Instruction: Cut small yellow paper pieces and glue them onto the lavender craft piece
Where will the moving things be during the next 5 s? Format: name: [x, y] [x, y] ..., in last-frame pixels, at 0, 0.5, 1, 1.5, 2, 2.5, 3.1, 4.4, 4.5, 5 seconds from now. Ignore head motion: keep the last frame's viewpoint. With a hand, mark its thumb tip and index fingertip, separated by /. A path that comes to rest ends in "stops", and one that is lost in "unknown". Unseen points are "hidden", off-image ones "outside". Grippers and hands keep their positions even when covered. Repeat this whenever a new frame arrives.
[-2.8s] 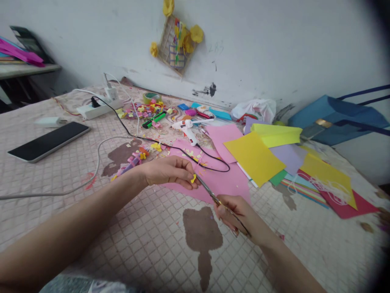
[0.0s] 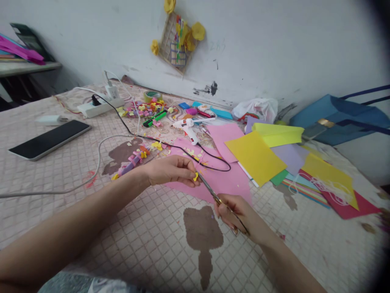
gold-handled scissors: [218, 199] [217, 199] [217, 199] [217, 199] [217, 199] [217, 199] [215, 190] [219, 200] stops
small yellow paper piece: [196, 177] [195, 176] [195, 176] [196, 177] [196, 176] [196, 176] [203, 203] [197, 176] stops
left hand: [198, 178]/[194, 176] [198, 178]/[193, 176] [198, 178]/[194, 175] [198, 177]/[194, 175] [199, 177]/[193, 175] [198, 178]/[193, 175] [206, 205]/[204, 205] [200, 178]/[194, 177] stops
right hand: [218, 203]/[222, 218] [217, 203]/[225, 219] [216, 202]/[225, 218] [217, 203]/[222, 218] [215, 203]/[226, 218] [215, 203]/[224, 218] [207, 201]/[208, 204] [216, 203]/[225, 218] [215, 203]/[225, 218] [212, 204]/[225, 218]

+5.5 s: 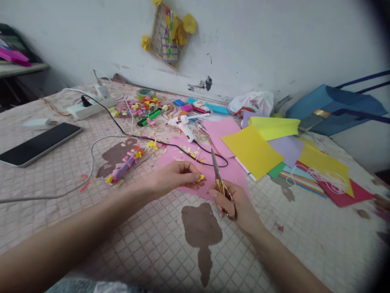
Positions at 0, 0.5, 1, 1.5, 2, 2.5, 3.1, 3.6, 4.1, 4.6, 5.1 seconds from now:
gold-handled scissors: [219, 182] [216, 180] [215, 182] [217, 184] [209, 189] stops
small yellow paper piece: [201, 177] [208, 181] [204, 185] [199, 170] [197, 162] stops
left hand: [204, 177]/[199, 179] [210, 181]/[205, 185] [210, 188]/[207, 188] [204, 173]/[200, 176] [198, 163]/[196, 168] stops
right hand: [209, 191]/[212, 198] [205, 187]/[207, 193] [207, 191]/[209, 195] [214, 184]/[210, 198] [202, 192]/[209, 207] [202, 193]/[209, 207] [201, 193]/[209, 207] [201, 192]/[208, 206] stops

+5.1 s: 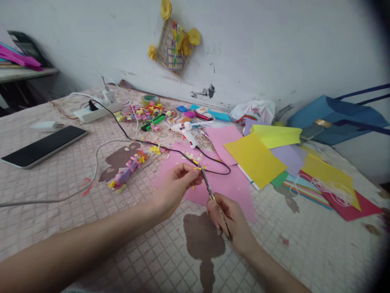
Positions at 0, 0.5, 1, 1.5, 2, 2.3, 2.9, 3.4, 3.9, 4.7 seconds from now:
gold-handled scissors: [212, 197] [215, 197] [216, 197] [216, 197] [217, 198] [222, 192] [237, 180] [231, 181] [240, 176] [216, 199]
small yellow paper piece: [199, 168] [200, 169] [201, 169] [201, 170] [202, 170] [196, 163] [182, 162] [184, 166] [192, 168] [202, 170]
left hand: [201, 170]/[197, 175] [203, 171]/[198, 174] [202, 171]/[198, 174] [202, 171]/[199, 175] [202, 171]/[198, 175] [198, 165]/[194, 169] [183, 164]/[183, 166] [185, 167]/[183, 172] [193, 168]/[189, 172] [202, 170]/[198, 174]
right hand: [207, 199]/[213, 215] [209, 200]/[219, 217] [210, 200]/[219, 217] [211, 201]/[219, 216] [210, 201]/[219, 216] [217, 194]/[222, 209] [236, 187]/[241, 189] [235, 186]/[237, 186] [241, 181]/[243, 182] [216, 206]/[217, 219]

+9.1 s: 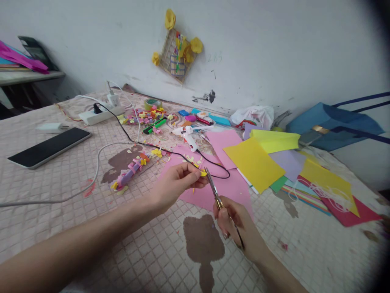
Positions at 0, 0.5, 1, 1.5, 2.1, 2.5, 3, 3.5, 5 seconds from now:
gold-handled scissors: [219, 201] [216, 200] [215, 200] [214, 200] [213, 200] [216, 198] [236, 185] [231, 183] [231, 183]
small yellow paper piece: [204, 173] [203, 173] [202, 172] [202, 173] [201, 172] [202, 173] [193, 186] [177, 182] [174, 180]
small yellow paper petal: hidden hidden hidden hidden hidden hidden [199, 170] [199, 170] [188, 177]
left hand: [203, 172]/[200, 178] [202, 172]/[200, 177] [202, 172]/[199, 177] [202, 172]/[199, 177] [201, 172]/[199, 177] [201, 173]/[199, 178] [193, 185]/[189, 189] [177, 181]/[175, 185] [173, 170]/[170, 179]
right hand: [217, 207]/[218, 219] [213, 205]/[217, 219] [209, 205]/[218, 219] [211, 204]/[216, 219] [208, 203]/[215, 217] [212, 200]/[218, 214] [235, 189]/[240, 190] [208, 184]/[204, 185] [192, 178]/[192, 182]

